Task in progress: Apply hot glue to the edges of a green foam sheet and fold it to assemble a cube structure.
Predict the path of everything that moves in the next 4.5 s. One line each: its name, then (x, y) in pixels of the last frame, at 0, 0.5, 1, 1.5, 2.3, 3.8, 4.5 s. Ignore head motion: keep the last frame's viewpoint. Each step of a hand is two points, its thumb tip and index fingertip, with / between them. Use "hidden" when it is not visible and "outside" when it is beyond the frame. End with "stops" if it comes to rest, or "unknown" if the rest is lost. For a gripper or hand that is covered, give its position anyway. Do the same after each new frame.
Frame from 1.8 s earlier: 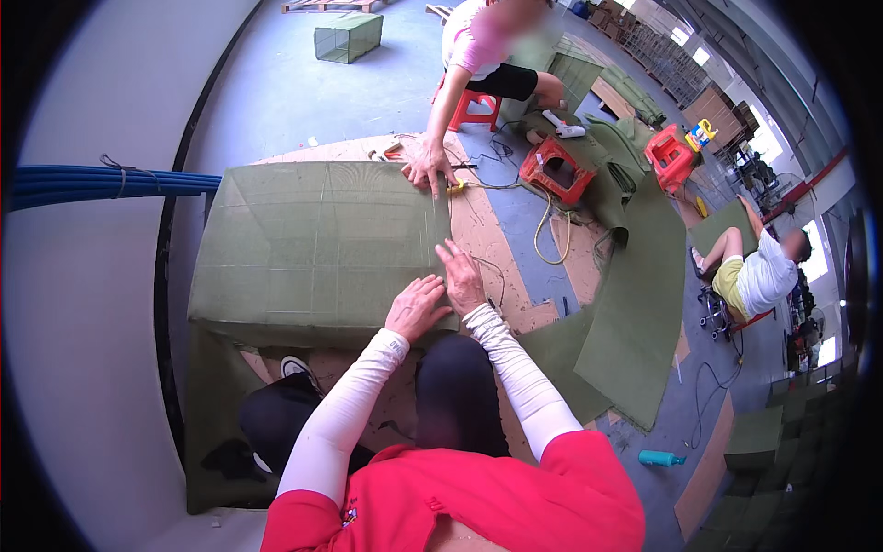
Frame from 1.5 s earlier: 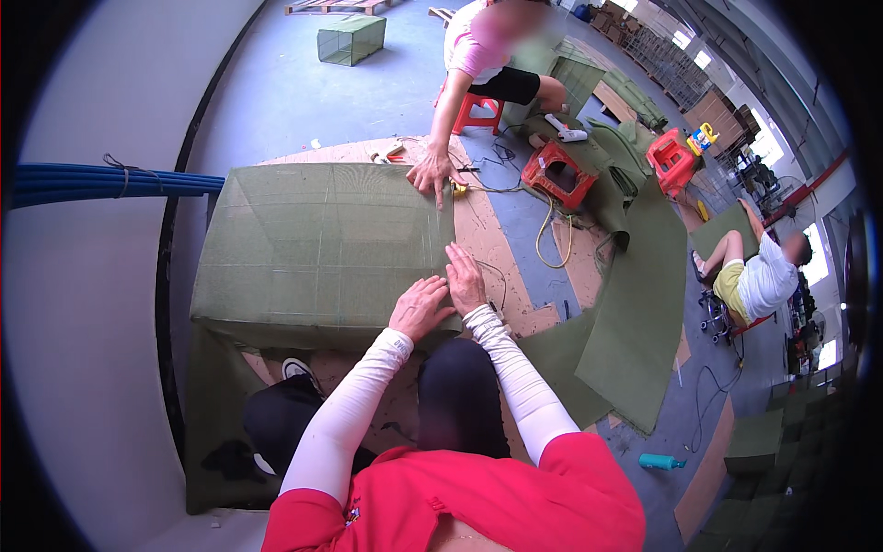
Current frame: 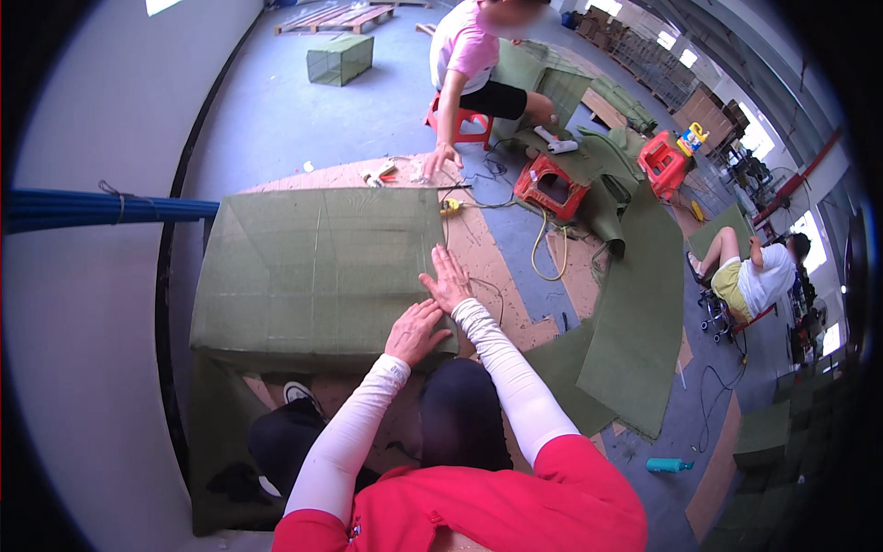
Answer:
green fabric-covered wire cube: (320, 276) (320, 276) (320, 276) (320, 276) (332, 283) (334, 275) (371, 167)
white hot glue gun: hidden hidden (488, 342) (488, 342) (488, 342) (486, 313) (576, 220)
left hand: (447, 332)/(442, 310) (443, 332)/(435, 310) (431, 342)/(426, 319) (415, 335)/(417, 313) (367, 197)/(364, 182) (342, 161)/(333, 162) (181, 160)/(187, 164)
right hand: (420, 279)/(435, 249) (439, 264)/(449, 241) (434, 290)/(440, 273) (471, 354)/(473, 353) (434, 374)/(431, 378) (482, 340)/(473, 339) (540, 231)/(535, 221)

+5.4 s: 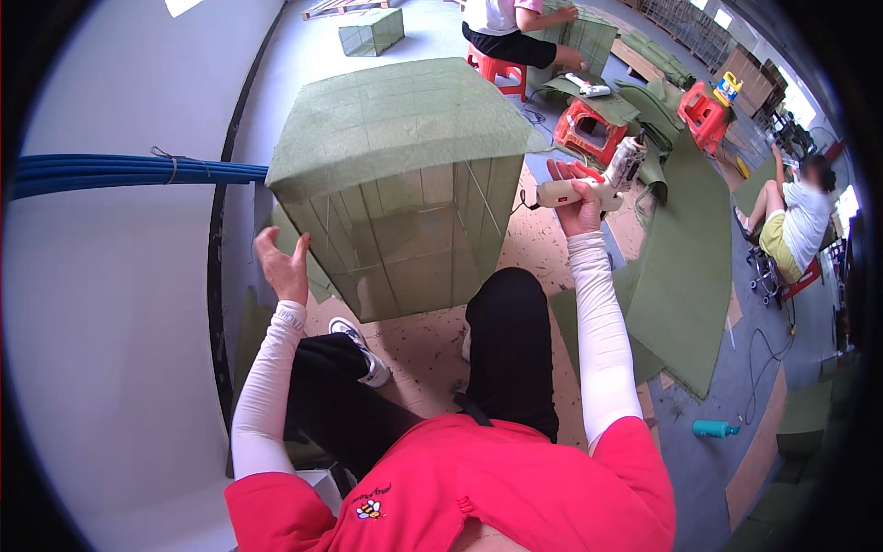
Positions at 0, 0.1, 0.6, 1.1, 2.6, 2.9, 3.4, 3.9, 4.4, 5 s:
green fabric-covered wire cube: (400, 179) (400, 179) (404, 203) (407, 235) (432, 279) stops
white hot glue gun: (607, 179) (623, 192) (617, 245) (537, 306) (356, 284) stops
left hand: (305, 237)/(277, 228) (310, 227)/(269, 210) (320, 203)/(317, 180) (334, 257)/(332, 245) (287, 266)/(287, 248) (286, 261)/(285, 245) stops
right hand: (575, 184)/(573, 161) (585, 197)/(586, 174) (594, 272)/(561, 238) (507, 345)/(492, 303) (350, 318)/(349, 305) (348, 316)/(348, 296) (342, 320)/(347, 287) (346, 320)/(350, 290) (344, 321)/(351, 284) (343, 318)/(349, 280)

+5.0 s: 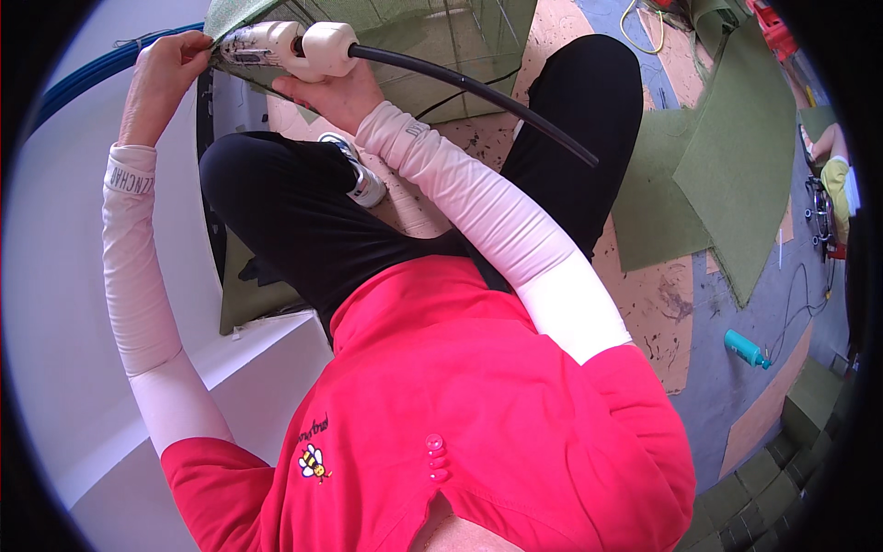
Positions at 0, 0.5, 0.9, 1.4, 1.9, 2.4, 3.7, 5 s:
white hot glue gun: (288, 50) (281, 54) (288, 50) (303, 49) (309, 42) (319, 42) (349, 32) (352, 29)
right hand: (272, 95)/(292, 57) (272, 90)/(287, 69) (275, 87)/(295, 61) (287, 84)/(304, 69) (292, 79)/(309, 59) (298, 76)/(316, 59) (322, 69)/(336, 54) (323, 65)/(339, 49)

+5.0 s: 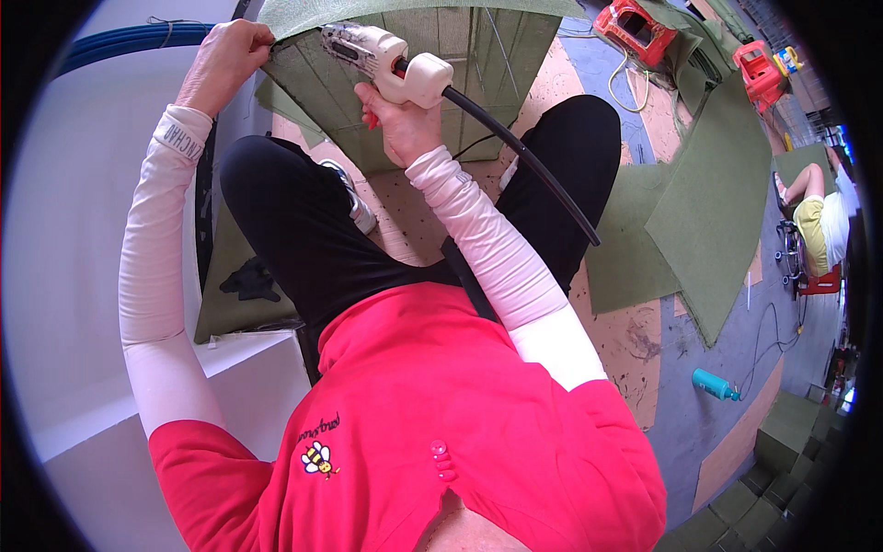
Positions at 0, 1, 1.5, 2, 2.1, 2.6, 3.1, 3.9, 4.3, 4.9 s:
green fabric-covered wire cube: (417, 66) (415, 66) (415, 65) (416, 66) (416, 67) (408, 78) (403, 65) (376, 7) outside outside
white hot glue gun: (386, 63) (395, 63) (404, 63) (417, 62) (418, 63) (427, 64) (474, 117) (458, 37) (469, 48) (465, 50)
right hand: (356, 90)/(370, 79) (362, 89)/(375, 78) (371, 89)/(382, 84) (381, 86)/(392, 85) (384, 85)/(394, 84) (390, 82)/(400, 80) (443, 138)/(437, 143) (422, 64)/(435, 38) (432, 67)/(446, 54) (428, 71)/(447, 55)

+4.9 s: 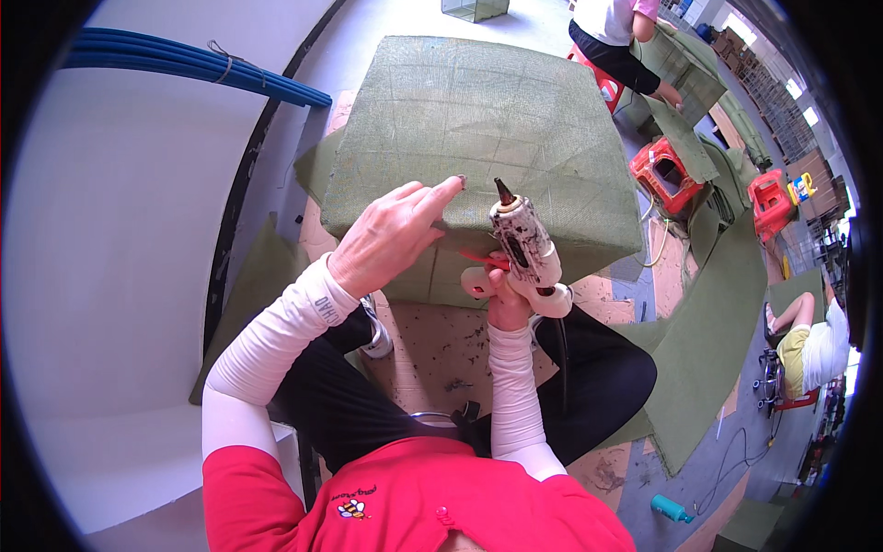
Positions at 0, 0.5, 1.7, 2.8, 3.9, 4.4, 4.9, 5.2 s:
left hand: (435, 234)/(458, 181) (413, 242)/(419, 167) (385, 229)/(396, 186) (367, 233)/(394, 177) (346, 227)/(357, 172) (332, 242)/(318, 174) (328, 245)/(316, 183) (331, 238)/(325, 179)

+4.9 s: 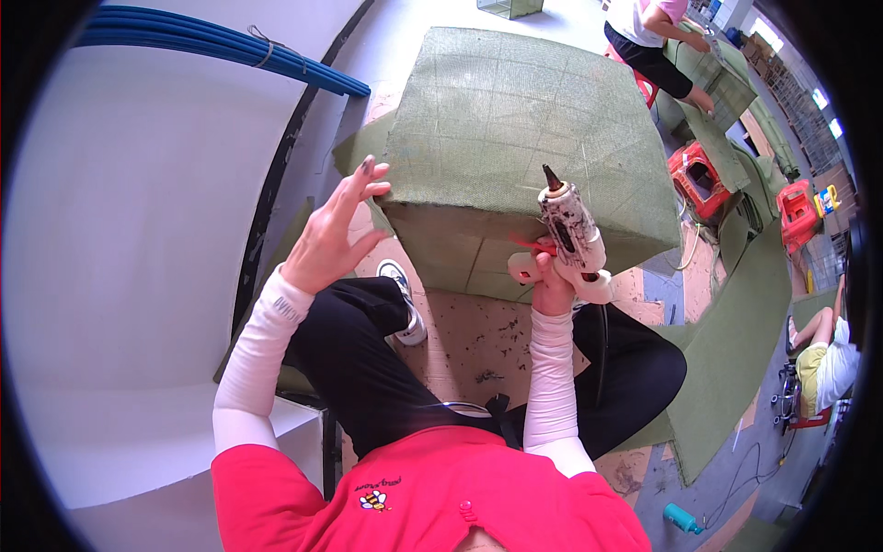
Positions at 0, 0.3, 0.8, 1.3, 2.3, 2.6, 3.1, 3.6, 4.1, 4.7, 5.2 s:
green fabric-covered wire cube: (519, 163) (519, 163) (519, 163) (521, 167) (523, 179) (522, 181) (512, 208) (506, 219) stops
white hot glue gun: (573, 240) (571, 240) (568, 237) (564, 242) (781, 305) (746, 307) (554, 273) (526, 247) (527, 256) (533, 248) (538, 251)
left hand: (381, 223)/(376, 158) (385, 216)/(386, 155) (411, 228)/(415, 152) (481, 216)/(506, 164) (487, 224)/(511, 199) (493, 223)/(515, 200) (478, 188)/(495, 155) (470, 182)/(488, 150) (466, 181)/(485, 144) stops
right hand: (538, 253)/(549, 240) (540, 255)/(545, 238) (539, 250)/(545, 234) (537, 255)/(540, 238) (744, 323)/(730, 298) (723, 326)/(715, 303) (536, 295)/(527, 284) (505, 270)/(499, 261) (506, 276)/(503, 269) (499, 279)/(515, 245) (505, 278)/(519, 252)

